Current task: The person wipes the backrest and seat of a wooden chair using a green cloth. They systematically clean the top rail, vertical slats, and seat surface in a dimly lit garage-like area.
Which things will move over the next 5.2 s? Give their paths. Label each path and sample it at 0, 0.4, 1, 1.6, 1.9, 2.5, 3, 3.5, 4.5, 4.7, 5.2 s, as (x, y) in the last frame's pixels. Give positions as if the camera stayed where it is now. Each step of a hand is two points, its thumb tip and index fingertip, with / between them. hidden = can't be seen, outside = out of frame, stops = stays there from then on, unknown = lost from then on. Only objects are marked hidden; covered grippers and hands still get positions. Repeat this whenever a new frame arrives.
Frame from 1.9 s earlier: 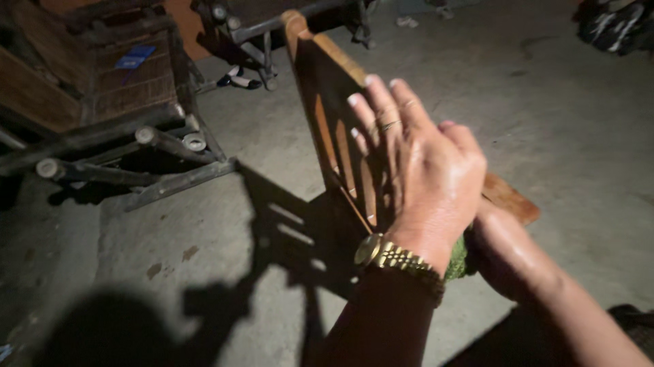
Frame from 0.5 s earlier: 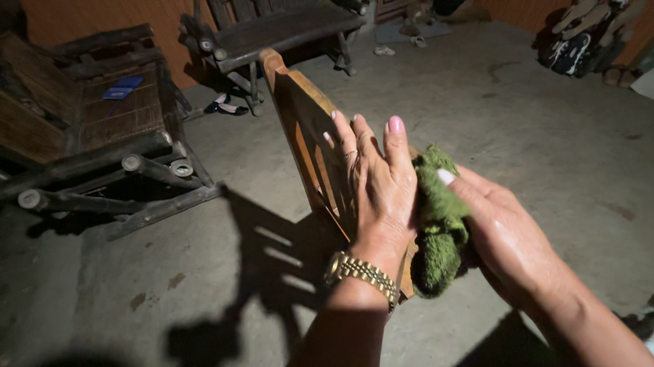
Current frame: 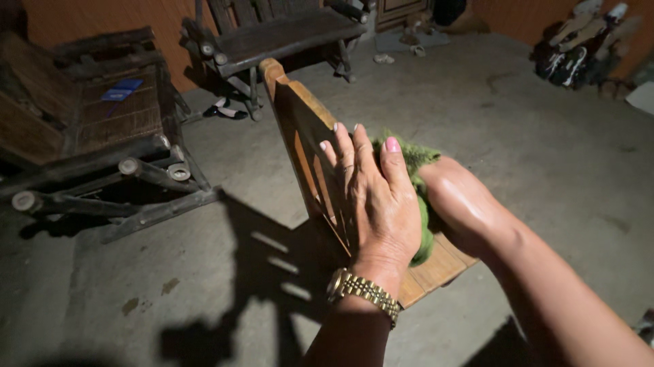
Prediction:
green cloth: (418, 189) (426, 196) (424, 199) (429, 208) (376, 157) (390, 184) (352, 173) (320, 130) (330, 153) (328, 151) (306, 112)
left hand: (394, 142)/(357, 127) (392, 139)/(346, 124) (396, 135)/(331, 130) (405, 141)/(332, 137) (394, 146)/(329, 145) (353, 126)/(310, 137) (337, 132)/(302, 130) (309, 115)/(293, 115) (309, 115)/(291, 103) (312, 119)/(300, 112) (303, 111)/(300, 106)
right hand: (408, 179)/(409, 195) (420, 189)/(400, 197) (394, 174)/(380, 185) (387, 168)/(378, 179) (365, 160)/(351, 156) (356, 169)/(355, 151) (346, 175)/(335, 160) (315, 143)/(323, 124) (319, 174)/(317, 127) (319, 166)/(322, 125) (291, 136)/(297, 110)

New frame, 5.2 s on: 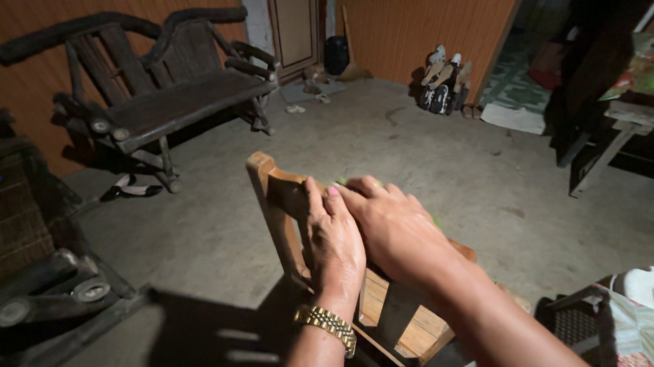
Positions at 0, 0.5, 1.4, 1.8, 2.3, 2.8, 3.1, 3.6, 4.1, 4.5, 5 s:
green cloth: (353, 190) (345, 203) (390, 222) (435, 263) (383, 205) (339, 169) (368, 188) (344, 168) (420, 244) (343, 186) (371, 216)
left hand: (332, 187)/(311, 179) (327, 185)/(311, 179) (345, 204)/(311, 190) (337, 193)/(295, 187) (350, 161)/(304, 157) (332, 159)/(296, 158) (329, 160)/(297, 162) (327, 165)/(291, 168) (319, 163)/(289, 171) (297, 172)/(295, 175) (297, 179)/(299, 179)
right hand: (347, 219)/(336, 188) (342, 214)/(339, 191) (361, 195)/(356, 204) (406, 218)/(391, 237) (369, 206)/(352, 209) (333, 174)/(321, 185) (363, 193)/(349, 198) (338, 167)/(324, 171) (409, 223)/(388, 216) (341, 201)/(340, 175) (365, 247)/(350, 196)

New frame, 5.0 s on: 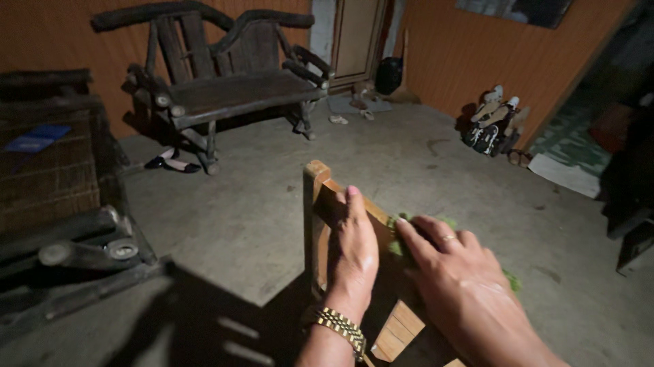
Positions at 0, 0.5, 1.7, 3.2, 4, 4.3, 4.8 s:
green cloth: (419, 243) (448, 243) (407, 247) (413, 238) (412, 234) (398, 232) (484, 281)
left hand: (348, 190)/(345, 189) (368, 185)/(344, 184) (392, 186)/(381, 203) (350, 181)/(356, 184) (364, 165)/(369, 155) (364, 174)/(368, 160) (371, 177)/(373, 173)
right hand: (407, 273)/(400, 218) (364, 232)/(364, 199) (425, 267)/(417, 236) (395, 258)/(407, 216) (360, 218)/(371, 192) (380, 240)/(394, 220) (475, 291)/(472, 261)

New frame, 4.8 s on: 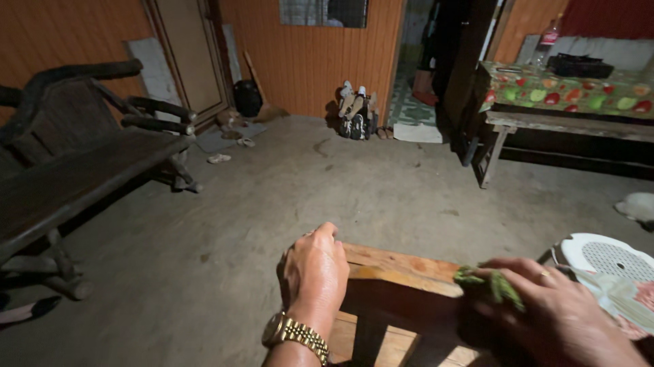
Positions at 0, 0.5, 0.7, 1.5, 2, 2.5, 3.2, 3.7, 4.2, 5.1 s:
green cloth: (493, 293) (432, 289) (478, 303) (468, 303) (446, 296) (462, 298) (423, 295) (464, 304) (459, 294) (421, 256)
left hand: (337, 241)/(334, 234) (382, 232)/(375, 243) (409, 237)/(394, 252) (427, 255)/(408, 266) (419, 248)/(405, 267) (364, 244)/(356, 260) (352, 255)/(354, 256) (370, 237)/(355, 243) (361, 229)/(348, 222) (375, 178)/(413, 213)
right hand: (491, 307)/(470, 276) (416, 323)/(397, 271) (479, 345)/(468, 284) (465, 327)/(456, 282) (443, 319)/(440, 289) (444, 312)/(449, 276) (379, 312)/(374, 269) (444, 295)/(464, 275) (450, 297)/(460, 255) (457, 208)/(420, 220)

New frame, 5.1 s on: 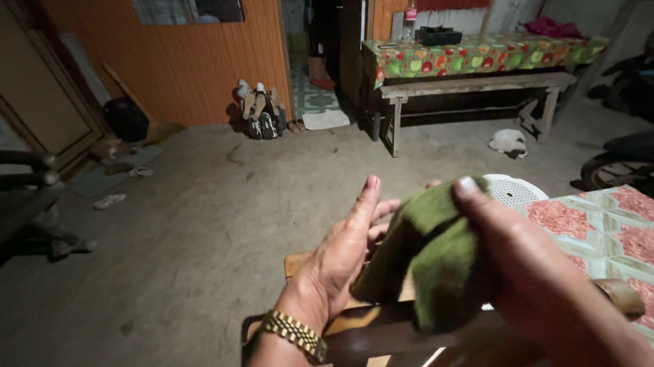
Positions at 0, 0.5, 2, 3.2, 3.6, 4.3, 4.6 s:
green cloth: (434, 253) (448, 212) (433, 268) (457, 269) (485, 267) (457, 278) (449, 279)
left hand: (367, 183)/(401, 207) (433, 190)/(448, 198) (484, 212)/(518, 259) (466, 236)/(503, 255) (523, 223)/(564, 239) (531, 233)/(570, 257) (567, 252)/(594, 263)
right hand: (459, 193)/(419, 214) (505, 163)/(448, 168) (496, 207)/(534, 205) (553, 216)/(612, 231) (542, 212)/(583, 219) (544, 219)/(552, 217) (540, 218)/(544, 217)

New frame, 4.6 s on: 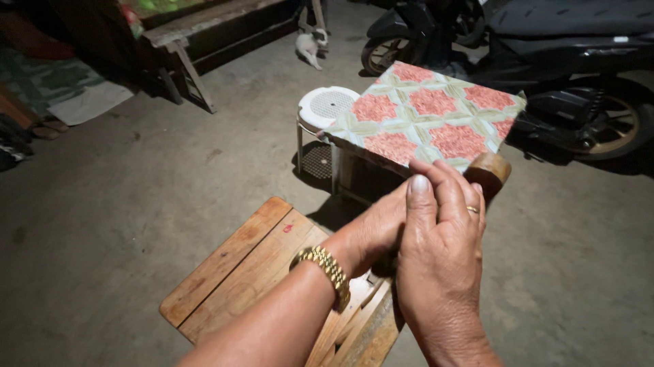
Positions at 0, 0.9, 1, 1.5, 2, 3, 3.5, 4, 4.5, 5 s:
green cloth: (370, 286) (353, 311) (346, 313) (352, 251) (359, 229) (355, 265) (351, 268) (315, 317) (336, 258) (349, 241)
left hand: (447, 195)/(459, 184) (338, 285)/(369, 265) (335, 282)/(365, 261) (340, 219)/(373, 208) (347, 200)/(376, 193) (337, 236)/(373, 221) (329, 241)/(361, 226) (293, 282)/(338, 261) (318, 239)/(346, 225) (335, 226)/(358, 211)
right hand: (425, 183)/(417, 171) (405, 190)/(404, 181) (403, 184)/(417, 167) (391, 214)/(436, 193) (376, 209)/(420, 192) (398, 230)/(412, 198) (388, 234)/(410, 206) (398, 232)/(427, 211) (365, 218)/(394, 207) (358, 223)/(387, 208)

